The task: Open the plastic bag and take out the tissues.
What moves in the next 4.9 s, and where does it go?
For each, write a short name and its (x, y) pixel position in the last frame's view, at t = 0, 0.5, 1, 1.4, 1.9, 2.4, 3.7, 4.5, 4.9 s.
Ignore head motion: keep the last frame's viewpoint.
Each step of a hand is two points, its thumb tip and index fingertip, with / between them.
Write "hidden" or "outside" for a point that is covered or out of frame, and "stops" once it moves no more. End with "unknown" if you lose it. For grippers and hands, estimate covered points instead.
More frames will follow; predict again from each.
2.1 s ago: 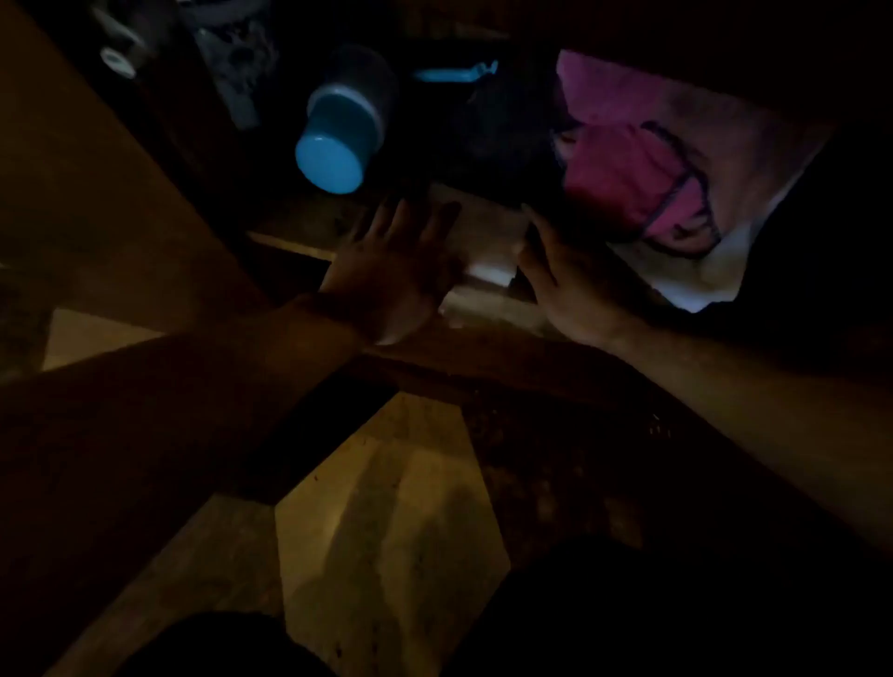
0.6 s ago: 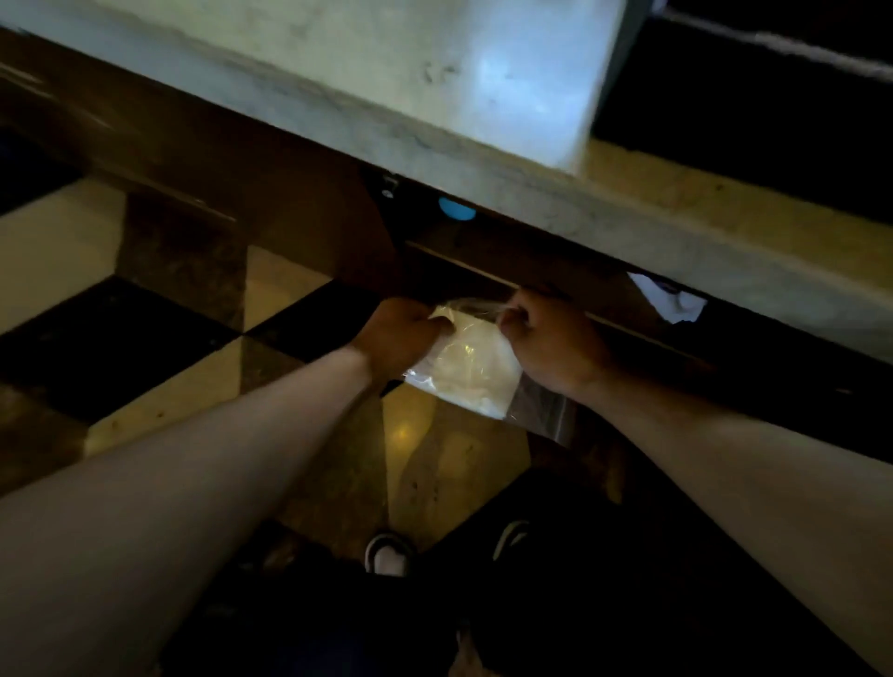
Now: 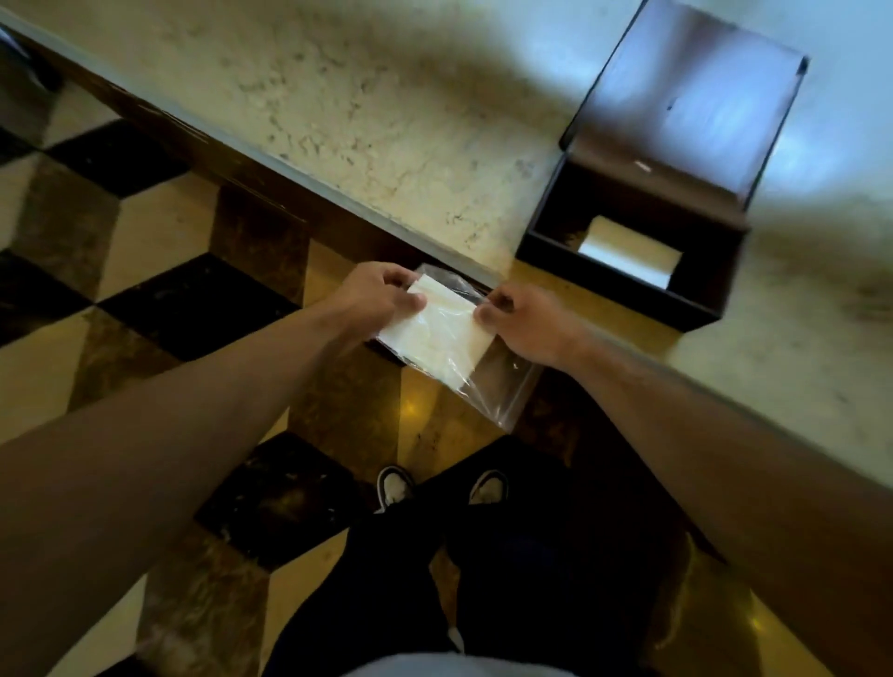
clear plastic zip bag: (460, 345) (505, 287) (502, 179) (490, 161) (485, 125) (491, 102) (495, 117) (506, 108) (517, 110)
stack of white tissues: (438, 329) (480, 280) (483, 183) (479, 172) (477, 134) (476, 124) (487, 134) (502, 108) (511, 108)
left hand: (426, 296)/(424, 278) (446, 262)/(433, 245) (461, 189)/(452, 185) (469, 181)/(460, 179) (470, 101)/(473, 101) (504, 60)/(498, 74) (507, 78)/(495, 96) (459, 102)/(438, 98) (475, 98)/(452, 104)
right hand: (479, 302)/(485, 310) (574, 246)/(570, 236) (546, 124)/(543, 116) (509, 92)/(511, 88) (505, 87)/(500, 104) (514, 72)/(503, 84) (506, 92)/(511, 105) (561, 105)/(573, 97) (576, 95)/(587, 93)

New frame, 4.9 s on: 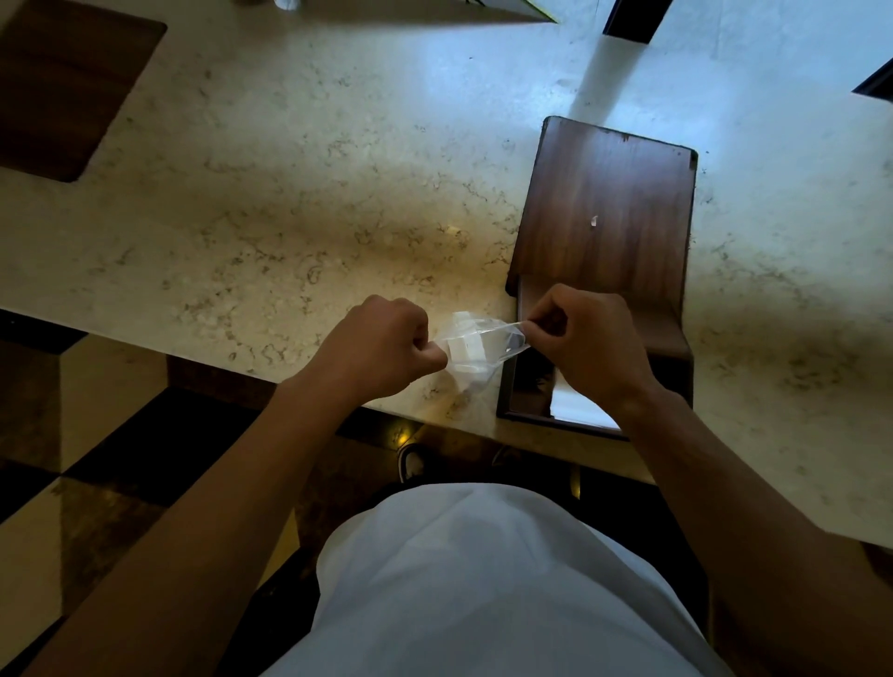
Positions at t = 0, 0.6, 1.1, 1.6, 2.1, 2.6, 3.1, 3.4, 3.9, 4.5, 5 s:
clear plastic zip bag: (476, 350) (474, 346) (482, 374) (479, 355) (493, 368) (504, 369) (505, 370) (499, 365) (449, 341) stops
stack of white tissues: (470, 349) (475, 352) (483, 335) (469, 348) (482, 367) (485, 374) (489, 375) (500, 363) (551, 291) (573, 262) (549, 291)
left hand: (436, 348)/(416, 358) (469, 328)/(457, 348) (503, 341)/(489, 366) (454, 362)/(467, 303) (466, 375)/(473, 363) (478, 375)/(487, 369) (478, 379)/(489, 368) (470, 372)/(475, 358) (414, 345)/(416, 340) (433, 357)/(426, 349) (431, 346)/(416, 347)
right hand: (525, 324)/(534, 323) (492, 334)/(471, 318) (490, 355)/(505, 349) (483, 385)/(500, 369) (502, 395)/(503, 373) (502, 387)/(502, 360) (513, 370)/(512, 356) (537, 360)/(533, 347) (593, 289)/(595, 268) (612, 269)/(614, 256) (587, 294)/(590, 284)

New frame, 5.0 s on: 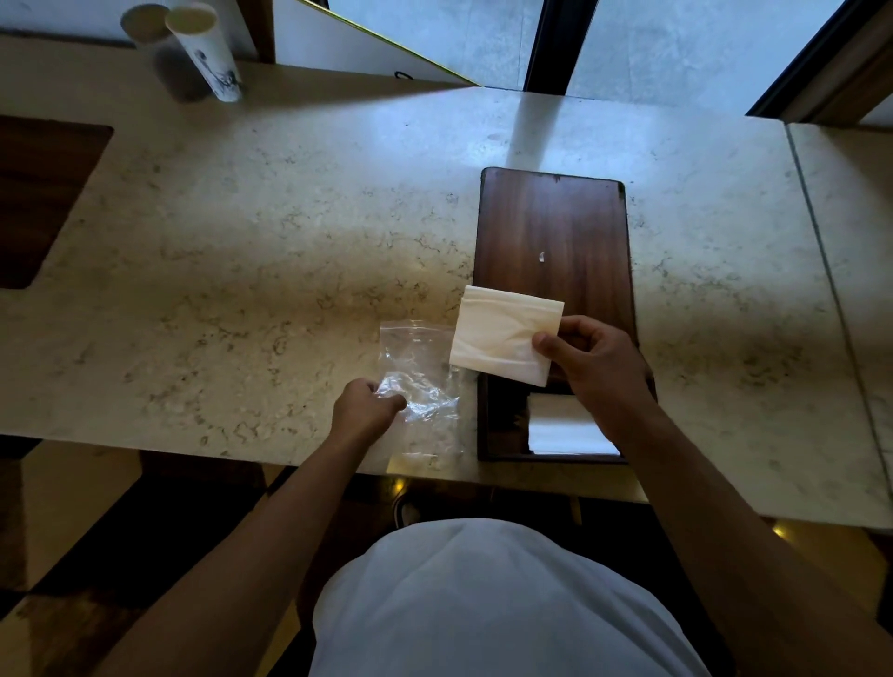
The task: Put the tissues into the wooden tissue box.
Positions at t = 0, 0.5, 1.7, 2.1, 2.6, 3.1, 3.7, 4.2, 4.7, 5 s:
clear plastic zip bag: (420, 391) (467, 370) stops
stack of white tissues: (505, 335) (484, 359) (586, 416) (581, 419) (585, 417) (588, 413) (588, 413) (588, 413) hidden hidden
wooden tissue box with hinged lid: (561, 413) (561, 413) (561, 413) (561, 413) (561, 413) (695, 387) (689, 371) (754, 354) (707, 390) (706, 397)
left hand: (404, 400)/(389, 403) (420, 330)/(452, 364) (541, 404)/(538, 403) (541, 407)/(537, 415) (538, 398)/(528, 411) (498, 346)/(488, 358) (488, 339)/(489, 336) (486, 321)/(498, 321) (485, 377)/(480, 359) (489, 379)/(481, 360)
right hand: (539, 334)/(540, 324) (524, 360)/(521, 350) (609, 410)/(611, 400) (607, 411)/(609, 403) (616, 407)/(625, 424) (645, 347)/(638, 359) (642, 348)/(641, 335) (686, 342)/(674, 348) (660, 409)/(650, 399) (656, 411)/(651, 400)

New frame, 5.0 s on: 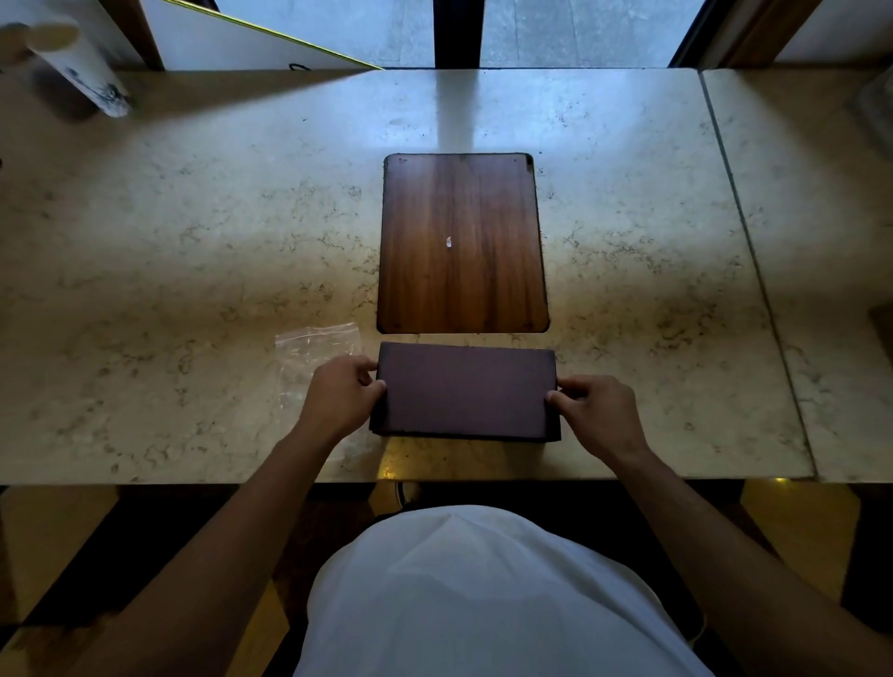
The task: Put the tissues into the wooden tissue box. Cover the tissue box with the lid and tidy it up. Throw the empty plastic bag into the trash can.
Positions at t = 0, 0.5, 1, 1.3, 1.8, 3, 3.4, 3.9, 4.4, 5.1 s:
clear plastic zip bag: (303, 371) (303, 371) (303, 371) (303, 371) (303, 371) (303, 371) (303, 371) (303, 371) (303, 371) (302, 403)
wooden tissue box with hinged lid: (466, 392) (466, 392) (466, 390) (479, 349) (470, 360) (471, 372) (471, 371) (464, 372) (473, 372) (473, 372)
left hand: (382, 376)/(377, 357) (387, 391)/(381, 364) (400, 363)/(398, 381) (375, 319)/(390, 319) (383, 357)/(378, 329) (387, 386)/(382, 346) (388, 384)/(382, 346) (352, 394)/(353, 378) (272, 410)/(273, 396) (286, 414)/(286, 412)
right hand: (551, 389)/(549, 378) (544, 397)/(552, 379) (557, 365)/(540, 379) (590, 322)/(574, 338) (552, 367)/(567, 331) (549, 383)/(560, 342) (548, 380)/(559, 340) (513, 352)/(518, 317) (358, 384)/(355, 365) (332, 396)/(354, 372)

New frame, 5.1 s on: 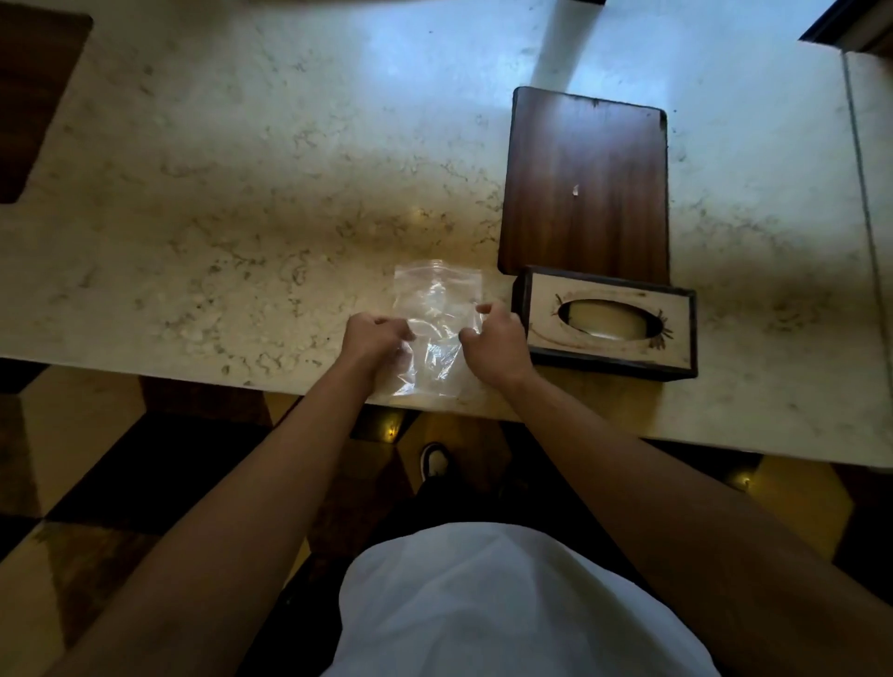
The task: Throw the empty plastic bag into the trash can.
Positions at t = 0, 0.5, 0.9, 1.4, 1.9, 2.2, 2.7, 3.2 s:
clear plastic zip bag: (434, 329) (454, 331) (613, 320) (822, 418) outside (840, 575) (723, 565) (694, 553)
left hand: (412, 338)/(410, 337) (419, 330)/(423, 321) (553, 322)/(562, 333) (755, 399)/(788, 400) outside/(883, 491) (826, 559)/(807, 549) (715, 541)/(712, 540) (699, 539)/(685, 529)
right hand: (467, 326)/(483, 306) (493, 326)/(480, 327) (656, 327)/(646, 321) (870, 457)/(882, 435) outside (851, 596)/(866, 595) (719, 590)/(726, 590) (698, 579)/(690, 577)

